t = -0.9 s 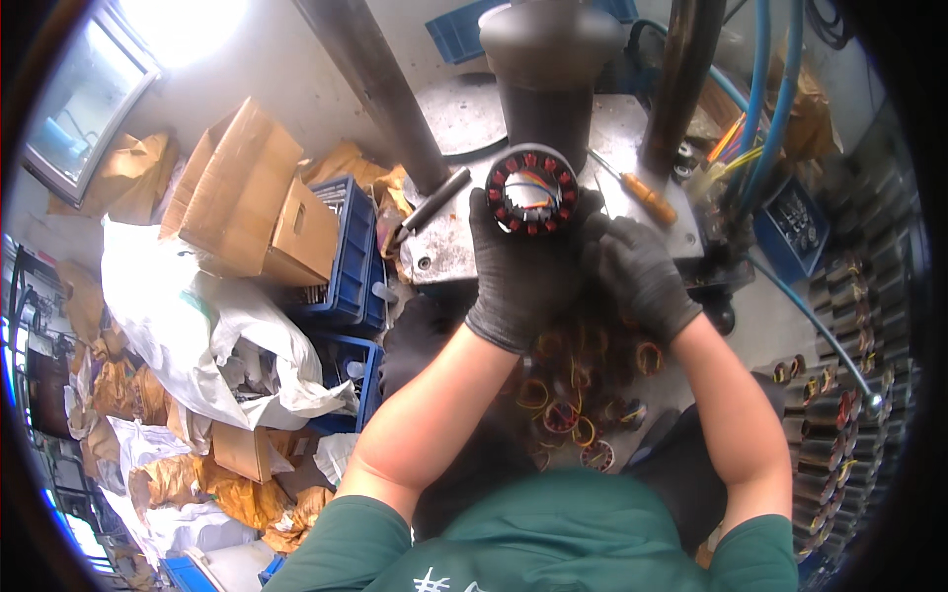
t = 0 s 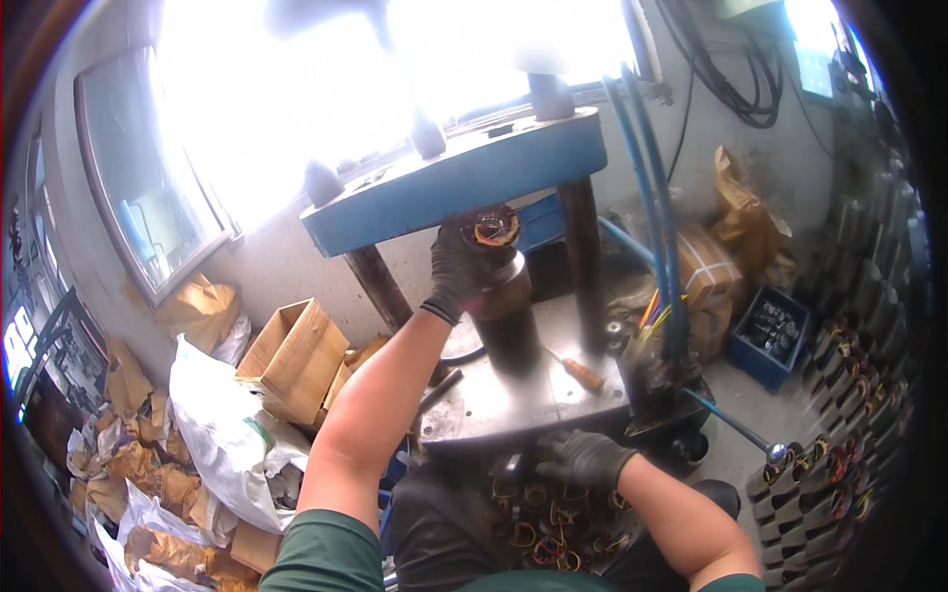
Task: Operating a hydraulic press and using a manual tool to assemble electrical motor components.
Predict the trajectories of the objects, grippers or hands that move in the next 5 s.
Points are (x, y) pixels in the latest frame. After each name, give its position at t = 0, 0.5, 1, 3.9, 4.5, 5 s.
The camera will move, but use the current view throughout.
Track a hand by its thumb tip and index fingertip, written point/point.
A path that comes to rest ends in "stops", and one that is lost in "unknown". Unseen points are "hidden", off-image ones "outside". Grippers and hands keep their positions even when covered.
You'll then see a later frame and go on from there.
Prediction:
shiny steel cylindrical sleeve: hidden hidden hidden (324, 396) (378, 264) (416, 212)
blue press lever with metal ball knob: (736, 425) (736, 425) (736, 425) (743, 344) (735, 331) (727, 329)
left hand: (514, 245)/(482, 207) (492, 220)/(459, 208) (454, 205)/(464, 199) (293, 408)/(319, 387) (368, 261)/(379, 248) (421, 200)/(402, 201)
right hand: (537, 469)/(540, 443) (534, 476)/(540, 458) (533, 479)/(538, 462) (783, 281)/(781, 264) (757, 293)/(787, 269) (751, 294)/(766, 274)

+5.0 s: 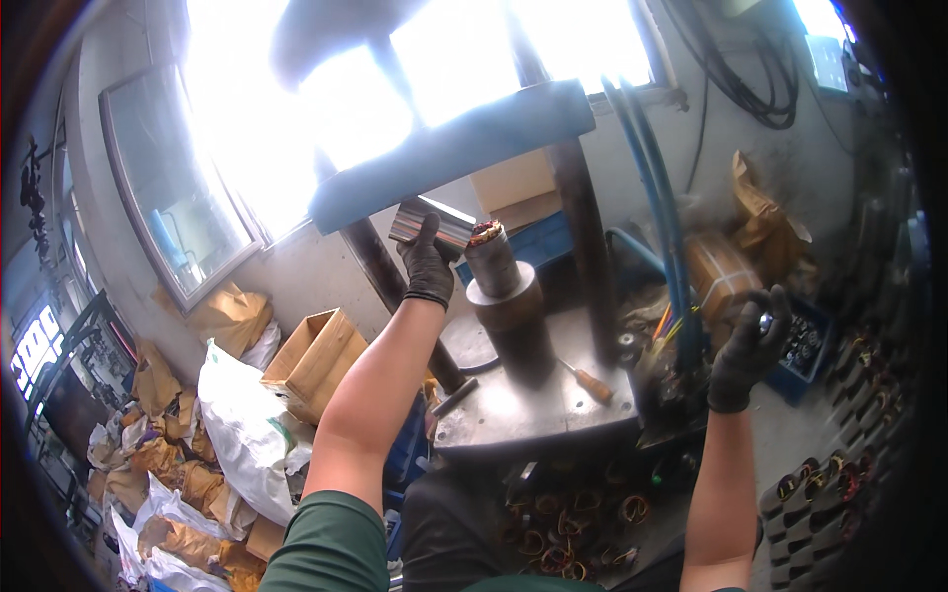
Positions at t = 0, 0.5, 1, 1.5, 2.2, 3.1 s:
shiny steel cylindrical sleeve: (432, 228) (445, 210) (473, 202) (479, 201) stops
blue press lever with metal ball knob: (736, 342) (737, 349) (740, 367) (752, 410) (744, 452) (750, 450)
left hand: (436, 217)/(420, 218) (452, 201)/(424, 197) (488, 200)/(457, 183) (497, 211)/(452, 192) (516, 244)/(479, 228) (520, 247)/(477, 228)
right hand: (756, 305)/(773, 285) (758, 307)/(764, 294) (766, 293)/(761, 300) (760, 395)/(757, 362) (728, 541)/(739, 537) (733, 522)/(748, 522)

